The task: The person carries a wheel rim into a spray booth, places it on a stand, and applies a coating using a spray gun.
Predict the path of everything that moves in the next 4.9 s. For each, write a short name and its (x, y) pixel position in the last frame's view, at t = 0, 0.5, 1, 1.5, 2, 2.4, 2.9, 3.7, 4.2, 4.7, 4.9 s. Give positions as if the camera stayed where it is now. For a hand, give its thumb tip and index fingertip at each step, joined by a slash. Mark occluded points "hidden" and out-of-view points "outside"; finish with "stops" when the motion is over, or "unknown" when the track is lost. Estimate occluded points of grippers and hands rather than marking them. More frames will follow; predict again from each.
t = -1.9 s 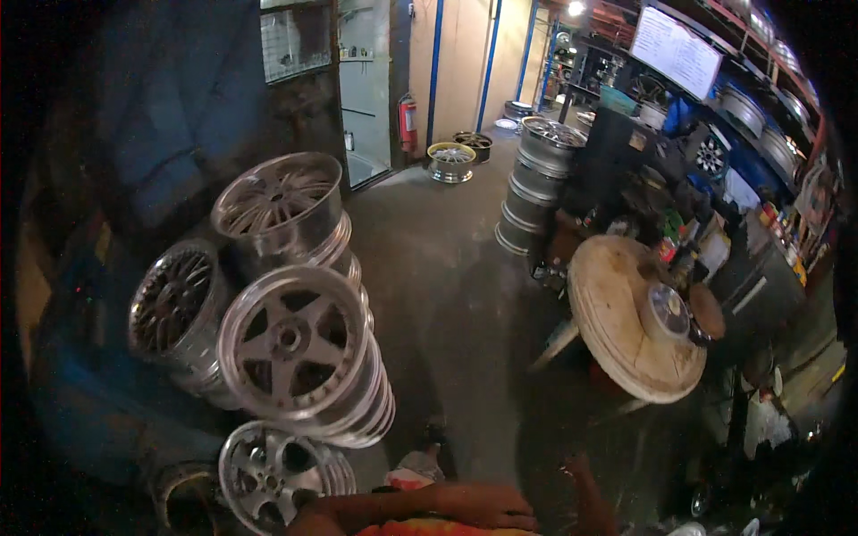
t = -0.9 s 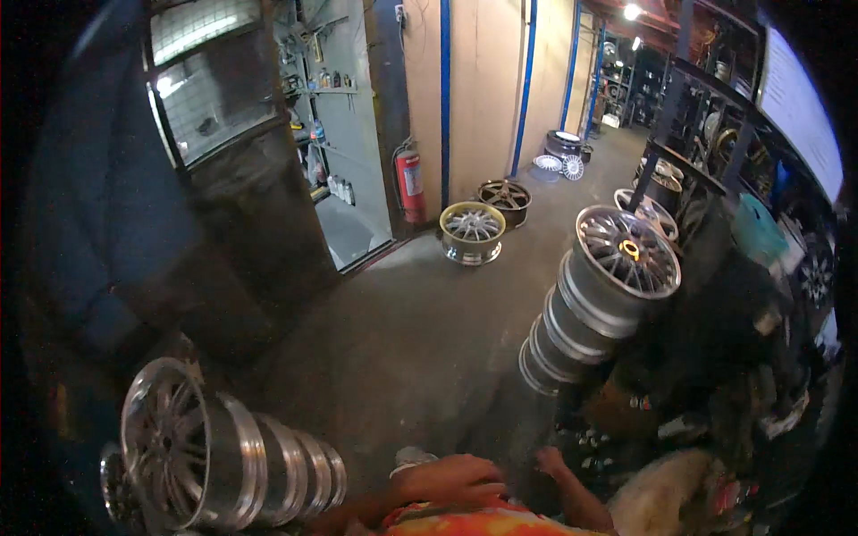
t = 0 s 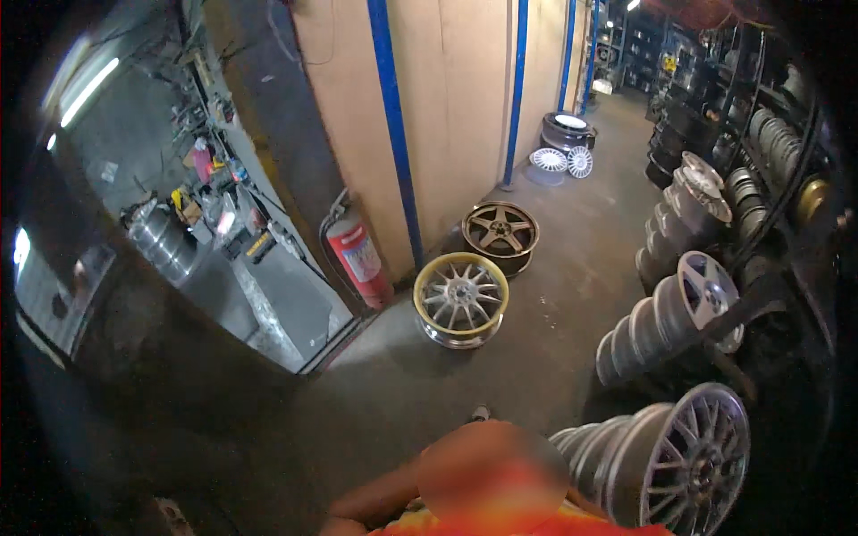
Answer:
silver wheel rim with yellow masking tape: (461, 296) (461, 296) (461, 296) (476, 295) (467, 287) (488, 228) (550, 163) (614, 104) (628, 88) (635, 79) (636, 76)
left hand: (524, 455)/(518, 445) (474, 296)/(468, 305) (432, 302)/(427, 307) (436, 299)/(430, 301) (418, 290)/(415, 291) (430, 238)/(424, 247) (479, 156)/(472, 167) (566, 100)/(565, 103) (590, 88)/(588, 90) (608, 78)/(606, 81) (611, 75)/(609, 77)
right hand: (538, 480)/(539, 480) (514, 319)/(516, 325) (472, 355)/(472, 362) (524, 326)/(534, 323) (517, 318)/(523, 318) (551, 275)/(560, 278) (605, 242)/(613, 243) (653, 158)/(658, 160) (666, 129)/(668, 130) (666, 110)/(670, 113) (665, 105)/(669, 108)

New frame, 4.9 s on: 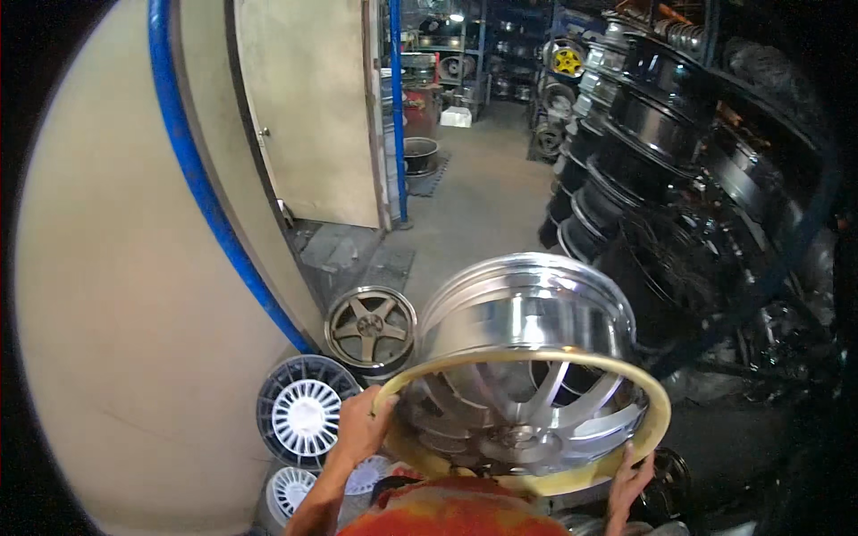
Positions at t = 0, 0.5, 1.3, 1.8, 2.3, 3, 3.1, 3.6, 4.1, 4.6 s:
silver wheel rim with yellow masking tape: (523, 378) (480, 225) (378, 156) (295, 174) (218, 197) (145, 253) (138, 258) (103, 294) (84, 340) (69, 381)
left hand: (392, 398)/(388, 396) (403, 252)/(399, 258) (352, 178)/(349, 185) (276, 189)/(279, 197) (215, 206)/(220, 216) (159, 259)/(166, 265) (150, 262)/(157, 267) (116, 294)/(122, 296) (93, 338)/(98, 342) (67, 385)/(72, 390)
right hand: (628, 447)/(639, 436) (579, 249)/(584, 245) (442, 141)/(442, 141) (346, 144)/(350, 142) (248, 163)/(249, 164) (154, 219)/(153, 219) (145, 225)/(145, 225) (106, 262)/(105, 263) (85, 304)/(86, 305) (71, 345)/(72, 345)

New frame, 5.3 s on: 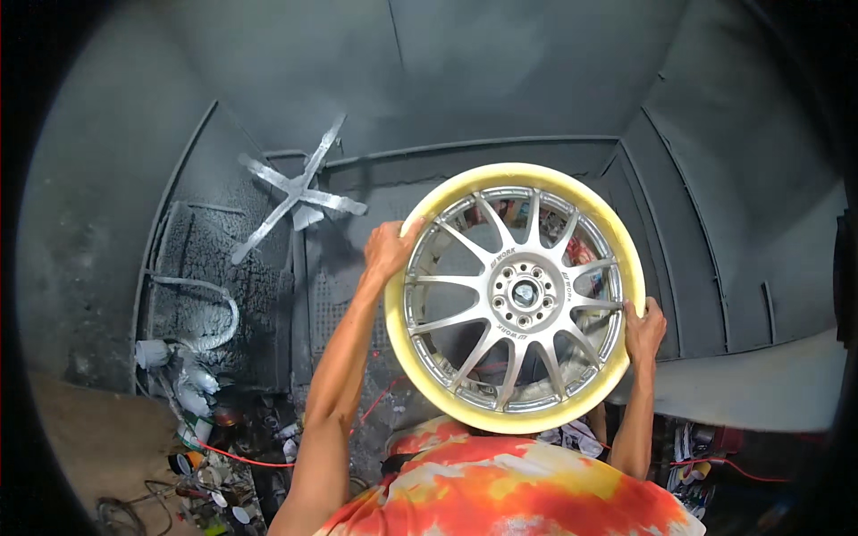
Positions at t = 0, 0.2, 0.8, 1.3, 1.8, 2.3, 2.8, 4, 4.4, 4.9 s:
spray gun with paint cup: (155, 373) (155, 373) (155, 375) (171, 366) (213, 318) (487, 278) (608, 306) (547, 258) (533, 259) (558, 328)
left hand: (422, 221)/(407, 233) (430, 227)/(419, 243) (172, 377)/(168, 385) (187, 385)/(194, 395) (250, 367)/(252, 369) (491, 393)/(481, 367) (529, 370)/(535, 353) (492, 275)/(505, 245) (491, 283)/(509, 247) (483, 318)/(495, 301)
right hand: (631, 301)/(641, 310) (632, 297)/(642, 302) (522, 275)/(530, 266) (298, 346)/(298, 337) (226, 352)/(241, 316) (471, 301)/(490, 269) (591, 322)/(600, 305) (528, 286)/(547, 271) (523, 287)/(541, 273) (541, 365)/(555, 348)

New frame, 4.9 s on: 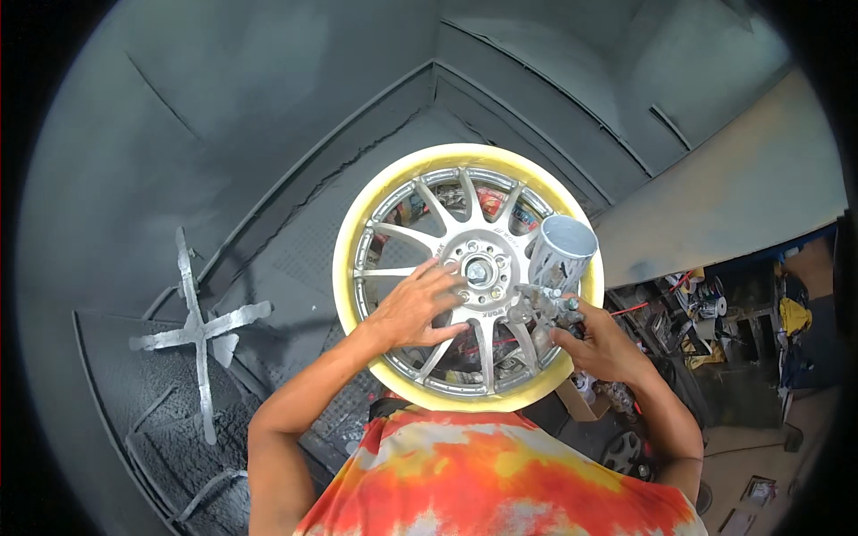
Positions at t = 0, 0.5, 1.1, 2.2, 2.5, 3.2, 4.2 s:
spray gun with paint cup: (552, 300) (553, 233) (501, 250) (449, 179) (461, 141) (391, 256) (602, 217)
left hand: (462, 327)/(458, 303) (475, 325)/(480, 306) (476, 320)/(475, 306) (476, 334)/(481, 307) (469, 354)/(470, 336) (441, 378)/(421, 377) (412, 407)/(390, 375)
right hand: (554, 334)/(550, 309) (551, 259)/(554, 239) (505, 281)/(511, 247) (453, 209)/(455, 190) (452, 160)/(468, 138) (404, 283)/(395, 260) (600, 236)/(609, 214)

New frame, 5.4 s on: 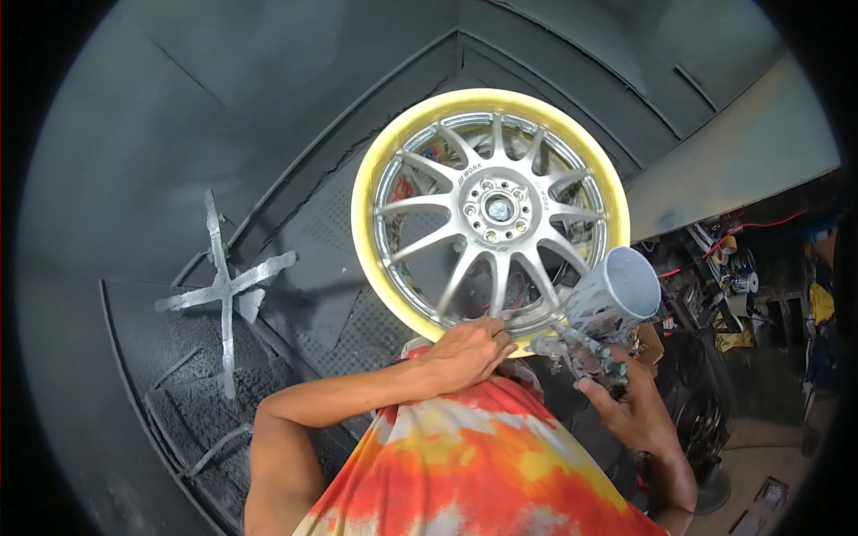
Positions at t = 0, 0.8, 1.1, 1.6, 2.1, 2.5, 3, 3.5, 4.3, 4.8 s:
spray gun with paint cup: (587, 348) (528, 322) (568, 229) (556, 224) (593, 229) (647, 251) (657, 282) (653, 277) (636, 265) (658, 248)
left hand: (511, 351)/(502, 341) (427, 310)/(413, 307) (449, 257)/(446, 230) (504, 222)/(488, 170) (420, 215)/(411, 207) (423, 255)/(414, 259) (561, 325)/(549, 310) (549, 426)/(540, 417) (473, 378)/(467, 370) (430, 345)/(430, 343)
right hand: (584, 385)/(595, 351) (531, 361)/(530, 325) (558, 264)/(560, 244) (555, 263)/(559, 243) (583, 269)/(586, 241) (639, 284)/(639, 271) (642, 319)/(643, 299) (639, 311)/(637, 288) (622, 302)/(622, 285) (634, 284)/(640, 259)

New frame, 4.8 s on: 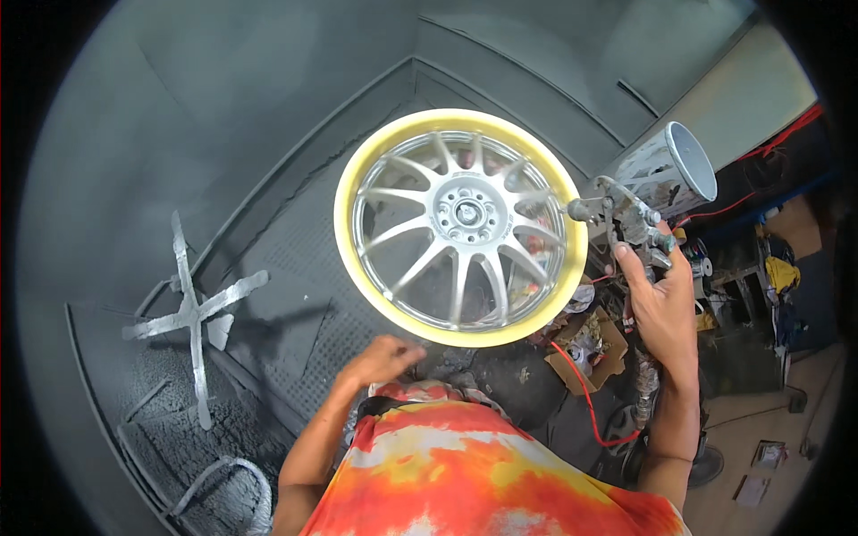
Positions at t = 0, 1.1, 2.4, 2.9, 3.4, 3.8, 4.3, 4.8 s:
silver wheel rim with yellow masking tape: (463, 224) (470, 226) (463, 223) (451, 219) (449, 216) (447, 215) (450, 220) (456, 221)
spray gun with paint cup: (635, 218) (652, 267) (530, 103) (657, 201) (672, 310) (660, 314) (663, 243) (661, 197)
left hand: (419, 353)/(416, 352) (363, 282)/(367, 283) (394, 313)/(406, 320) (383, 314)/(403, 316) (447, 325)/(465, 316) (419, 321)/(441, 316) (354, 283)/(373, 288) (402, 324)/(427, 329)
right hand: (621, 249)/(621, 231) (634, 291)/(635, 265) (522, 126)/(528, 114) (647, 220)/(649, 210) (667, 340)/(662, 313) (659, 345)/(655, 322) (657, 264)/(659, 246) (653, 221)/(651, 212)

